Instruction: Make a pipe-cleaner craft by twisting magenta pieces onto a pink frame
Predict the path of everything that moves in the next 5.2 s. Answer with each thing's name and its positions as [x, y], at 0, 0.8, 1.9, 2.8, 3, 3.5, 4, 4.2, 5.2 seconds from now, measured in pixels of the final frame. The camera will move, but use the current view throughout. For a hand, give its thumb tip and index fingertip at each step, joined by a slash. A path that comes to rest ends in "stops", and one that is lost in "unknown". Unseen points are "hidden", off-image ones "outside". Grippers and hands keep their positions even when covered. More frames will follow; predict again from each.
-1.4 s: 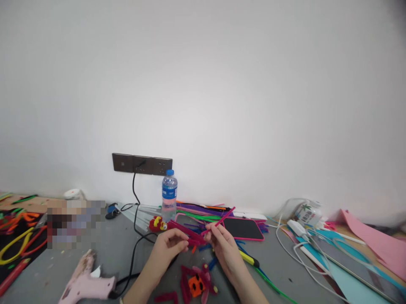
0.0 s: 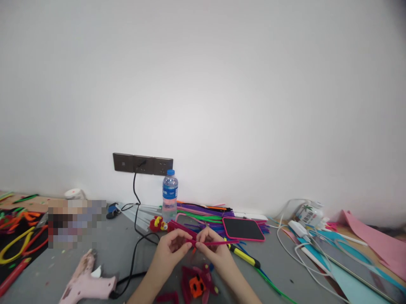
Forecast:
magenta pipe cleaner: [203, 243] [201, 243] [204, 256] [199, 247] [199, 249] [198, 246] [198, 258] [199, 246] [198, 241]
left hand: [192, 243]/[191, 241] [189, 238]/[186, 239] [195, 250]/[192, 250] [195, 251]/[192, 254] [196, 246]/[190, 253] [199, 251]/[193, 259] [207, 282]/[206, 281] [201, 258]/[196, 262] [189, 244]/[193, 248]
right hand: [196, 242]/[202, 246] [200, 241]/[200, 245] [205, 260]/[203, 262] [197, 249]/[202, 251] [194, 252]/[199, 254] [199, 244]/[200, 246] [197, 259]/[197, 259] [199, 243]/[201, 247] [202, 239]/[203, 244]

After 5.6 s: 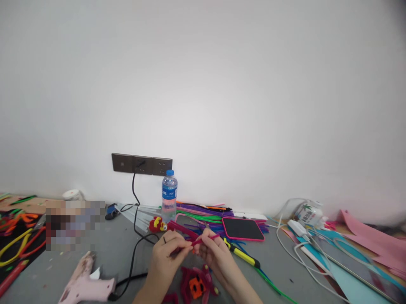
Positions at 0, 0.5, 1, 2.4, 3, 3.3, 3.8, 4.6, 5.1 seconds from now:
magenta pipe cleaner: [197, 241] [194, 241] [190, 243] [189, 240] [189, 241] [192, 243] [197, 258] [197, 254] [195, 249]
left hand: [189, 244]/[192, 249] [188, 241]/[188, 243] [197, 247]/[194, 247] [191, 242]/[189, 242] [192, 240]/[189, 250] [192, 240]/[192, 251] [204, 271]/[198, 280] [205, 258]/[205, 273] [200, 252]/[202, 270]
right hand: [203, 235]/[204, 244] [202, 237]/[205, 244] [196, 244]/[199, 249] [195, 248]/[198, 248] [193, 247]/[197, 249] [198, 242]/[197, 246] [199, 261]/[199, 263] [195, 245]/[195, 240] [197, 242]/[195, 239]

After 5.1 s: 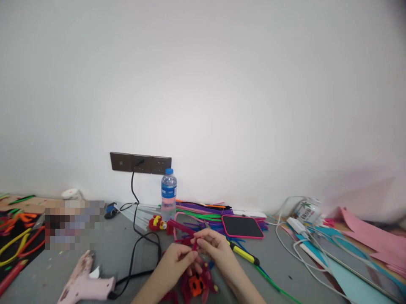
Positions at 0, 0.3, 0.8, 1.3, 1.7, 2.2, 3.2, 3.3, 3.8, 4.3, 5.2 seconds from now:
magenta pipe cleaner: [195, 247] [194, 247] [193, 243] [193, 243] [193, 242] [194, 241] [200, 250] [200, 250] [193, 240] [189, 240] [194, 244]
magenta pipe cleaner: hidden hidden hidden hidden hidden hidden hidden hidden hidden [186, 232] [211, 230]
left hand: [200, 250]/[202, 267] [195, 250]/[197, 269] [191, 246]/[196, 248] [189, 245]/[192, 256] [190, 246]/[192, 258] [191, 244]/[193, 253] [197, 254]/[200, 273] [197, 254]/[200, 270] [190, 243]/[194, 243] [179, 231]/[181, 228] [187, 238]/[188, 237]
right hand: [197, 240]/[195, 237] [196, 240]/[196, 237] [198, 237]/[197, 237] [199, 236]/[198, 237] [197, 237]/[197, 238] [200, 235]/[201, 241] [201, 238]/[201, 243] [202, 238]/[202, 242] [198, 237]/[199, 242] [202, 240]/[197, 240] [206, 229]/[203, 227]

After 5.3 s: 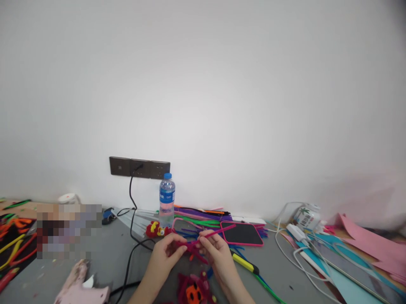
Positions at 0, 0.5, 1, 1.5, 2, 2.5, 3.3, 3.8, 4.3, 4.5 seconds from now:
magenta pipe cleaner: [206, 237] [204, 249] [201, 250] [203, 252] [198, 246] [201, 247] [200, 248] [200, 246] [198, 249] [198, 249]
left hand: [186, 247]/[186, 245] [191, 252]/[191, 252] [190, 249]/[193, 251] [188, 245]/[189, 247] [189, 250]/[184, 250] [187, 247]/[181, 251] [184, 243]/[180, 248] [185, 241]/[183, 243] [189, 246]/[186, 243] [188, 245]/[187, 245]
right hand: [200, 237]/[200, 237] [191, 247]/[197, 252] [190, 249]/[194, 253] [189, 252]/[193, 251] [196, 244]/[198, 250] [195, 247]/[198, 250] [193, 245]/[197, 250] stops

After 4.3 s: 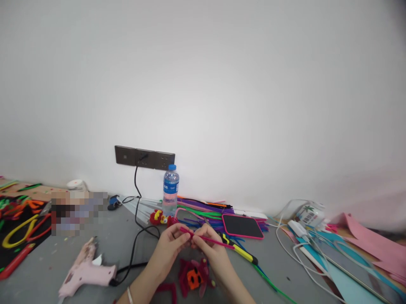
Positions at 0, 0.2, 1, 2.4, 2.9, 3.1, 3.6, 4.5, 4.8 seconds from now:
magenta pipe cleaner: [200, 237] [200, 237] [201, 235] [200, 239] [197, 237] [197, 239] [198, 241] [200, 229] [197, 230]
left hand: [191, 234]/[189, 231] [191, 233]/[189, 233] [192, 233]/[192, 231] [193, 235]/[192, 235] [191, 235]/[189, 237] [192, 235]/[191, 237] [193, 239]/[191, 243] [186, 226]/[182, 244] [190, 230]/[192, 241]
right hand: [194, 235]/[198, 241] [194, 235]/[197, 240] [196, 233]/[197, 238] [194, 236]/[198, 240] [196, 236]/[196, 240] [197, 238]/[197, 241] [198, 241]/[198, 244] [201, 230]/[204, 230] [199, 229]/[201, 230]

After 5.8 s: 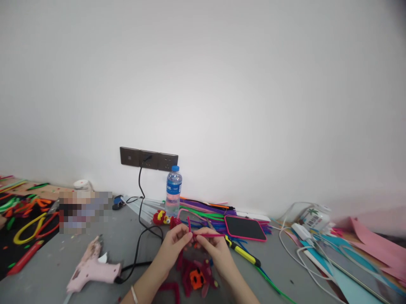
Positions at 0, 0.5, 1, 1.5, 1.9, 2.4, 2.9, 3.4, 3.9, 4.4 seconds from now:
magenta pipe cleaner: [196, 235] [202, 243] [200, 250] [200, 236] [198, 237] [198, 236] [198, 236] [199, 237] [196, 237] [193, 236]
left hand: [195, 232]/[191, 240] [204, 254]/[195, 255] [198, 270]/[199, 266] [195, 242]/[196, 240] [194, 241]/[196, 245] [194, 241]/[196, 243] [193, 240]/[196, 239] [194, 242]/[197, 242] [196, 239]/[194, 237] [197, 238]/[198, 240]
right hand: [196, 236]/[195, 236] [201, 238]/[201, 242] [198, 247]/[198, 248] [204, 229]/[204, 233] [202, 231]/[203, 237] [202, 232]/[204, 237] [204, 231]/[204, 236] [205, 230]/[205, 238] [201, 235]/[203, 241] [195, 242]/[197, 244]

